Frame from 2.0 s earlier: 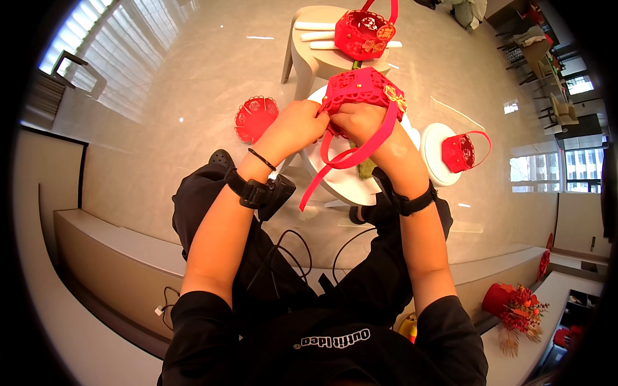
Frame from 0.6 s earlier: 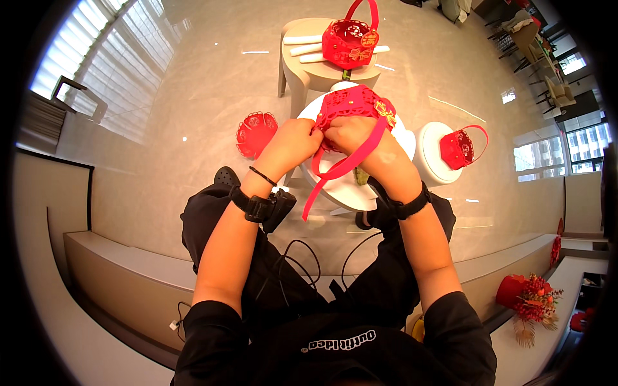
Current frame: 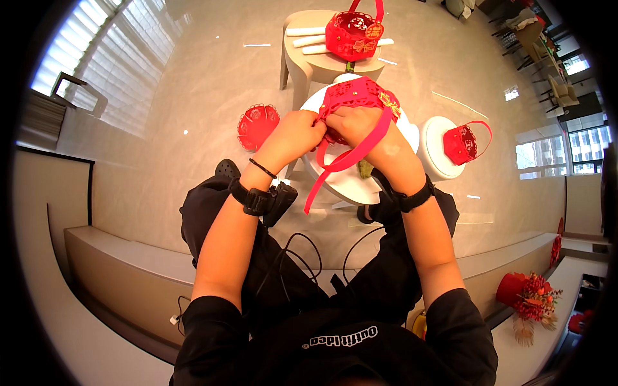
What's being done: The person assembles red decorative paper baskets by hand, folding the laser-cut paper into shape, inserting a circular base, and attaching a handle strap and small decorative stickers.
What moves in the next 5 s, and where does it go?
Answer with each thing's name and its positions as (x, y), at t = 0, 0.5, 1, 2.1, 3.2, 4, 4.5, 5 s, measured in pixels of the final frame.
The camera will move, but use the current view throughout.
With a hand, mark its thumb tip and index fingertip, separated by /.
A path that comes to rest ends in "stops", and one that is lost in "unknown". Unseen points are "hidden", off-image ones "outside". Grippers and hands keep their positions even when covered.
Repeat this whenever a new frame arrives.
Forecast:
red cut-out basket with handle: (356, 102) (359, 91) (366, 99) (313, 53) (331, 92) (319, 89) (314, 88) (323, 96)
red and gold bow ornament: hidden hidden hidden (326, 86) (342, 106) (347, 122) (343, 144) (341, 145)
left hand: (322, 123)/(317, 133) (335, 119)/(328, 129) (332, 136)/(338, 124) (310, 100)/(297, 90) (327, 103)/(327, 96) (313, 97)/(310, 95) (304, 89)/(303, 90) (322, 103)/(320, 100)
right hand: (337, 132)/(337, 127) (348, 123)/(342, 115) (353, 135)/(352, 131) (387, 97)/(375, 80) (340, 112)/(353, 102) (345, 129)/(353, 120) (346, 132)/(351, 121) (339, 117)/(345, 103)

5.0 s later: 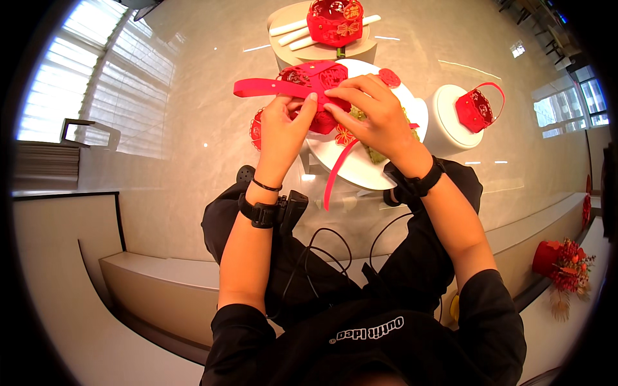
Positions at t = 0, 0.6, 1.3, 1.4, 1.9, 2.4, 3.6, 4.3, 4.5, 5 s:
red cut-out basket with handle: (314, 90) (316, 89) (266, 69) (261, 65) (270, 70) (277, 73) (276, 71) (280, 62) stops
left hand: (314, 96)/(313, 93) (321, 104)/(316, 86) (259, 84)/(255, 79) (255, 85)/(250, 81) (266, 87)/(261, 83) (273, 89)/(269, 86) (284, 123)/(287, 111) (286, 118)/(288, 105) stops
right hand: (333, 108)/(336, 92) (338, 104)/(338, 90) (384, 76)/(382, 66) (381, 95)/(381, 85) (369, 116)/(380, 100) (372, 114)/(381, 104) (383, 125)/(380, 111) (376, 122)/(376, 112) (376, 120)/(376, 112) (381, 117)/(373, 111)

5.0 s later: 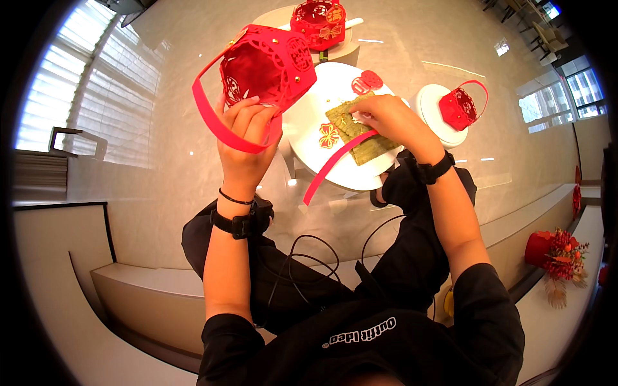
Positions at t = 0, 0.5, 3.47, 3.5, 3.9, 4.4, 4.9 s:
round red and gold character ornament: (359, 115) (359, 115) (358, 113) (358, 113) (360, 114) (361, 117) (362, 101)
right hand: (364, 118)/(356, 112) (365, 119)/(355, 116) (362, 120)/(365, 117) (362, 120)/(365, 117) (368, 120)/(364, 115) (358, 125)/(358, 113) (369, 107)/(365, 95)

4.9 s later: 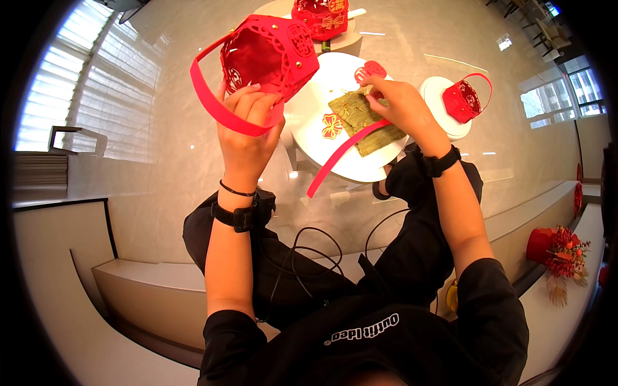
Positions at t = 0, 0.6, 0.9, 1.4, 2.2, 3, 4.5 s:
red cut-out basket with handle: (268, 58) (263, 56) (268, 60) (278, 66) (296, 61) (293, 65) (322, 56)
round red and gold character ornament: (366, 92) (352, 90) (347, 89) (324, 87) (320, 107) (322, 102) hidden
left hand: (274, 108)/(278, 97) (274, 101)/(271, 92) (279, 99)/(273, 91) (286, 93)/(277, 86) (308, 100)/(299, 90) (311, 102)/(302, 95) (307, 109)/(315, 97)
right hand: (372, 97)/(368, 85) (363, 83)/(360, 76) (360, 81)/(357, 68) (338, 81)/(329, 69) (326, 99)/(333, 95) (340, 99)/(342, 100) (343, 100)/(339, 97)

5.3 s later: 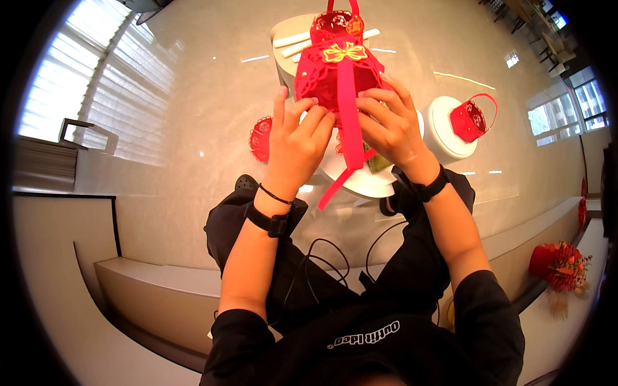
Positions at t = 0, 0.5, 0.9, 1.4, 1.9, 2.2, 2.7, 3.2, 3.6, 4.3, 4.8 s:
red cut-out basket with handle: (338, 79) (333, 78) (328, 79) (318, 74) (310, 95) (312, 98) (319, 84) (333, 104) (316, 122) (314, 115) (305, 102)
round red and gold character ornament: hidden hidden hidden hidden (333, 104) (337, 104) hidden hidden hidden hidden (338, 128)
left hand: (328, 124)/(329, 117) (327, 126)/(329, 120) (324, 126)/(326, 121) (316, 118)/(315, 109) (314, 111)/(309, 103) (315, 113)/(312, 106) (336, 123)/(343, 110) (302, 126)/(263, 94) (261, 110)/(310, 94) (256, 109)/(312, 90) (259, 102)/(297, 82)
right hand: (358, 120)/(356, 114) (355, 118)/(353, 117) (355, 116)/(352, 111) (346, 111)/(343, 96) (330, 121)/(337, 84) (337, 121)/(340, 84) (329, 133)/(359, 58) (369, 88)/(354, 74) (352, 89)/(324, 92) (330, 138)/(349, 73) (323, 147)/(331, 86)

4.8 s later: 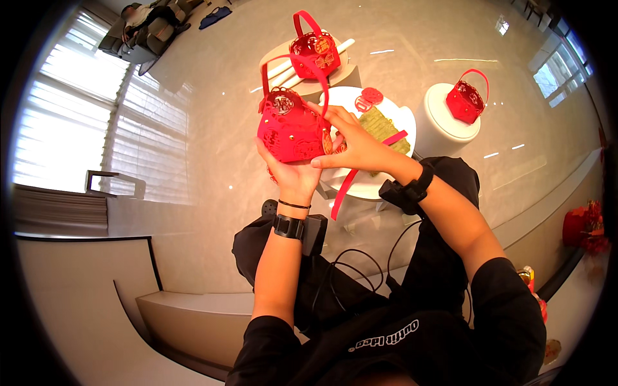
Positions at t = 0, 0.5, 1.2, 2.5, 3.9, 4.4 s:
red cut-out basket with handle: (293, 127) (295, 129) (286, 126) (233, 131) (201, 155) (277, 139)
round red and gold character ornament: (327, 143) (321, 139) (322, 135) (258, 136) (228, 152) hidden
left hand: (253, 136)/(285, 110) (258, 136)/(287, 109) (248, 136)/(278, 108) (197, 158)/(220, 118) (179, 185)/(192, 137) (231, 153)/(268, 119)
right hand: (315, 164)/(312, 108) (315, 158)/(316, 109) (322, 128)/(320, 106) unknown

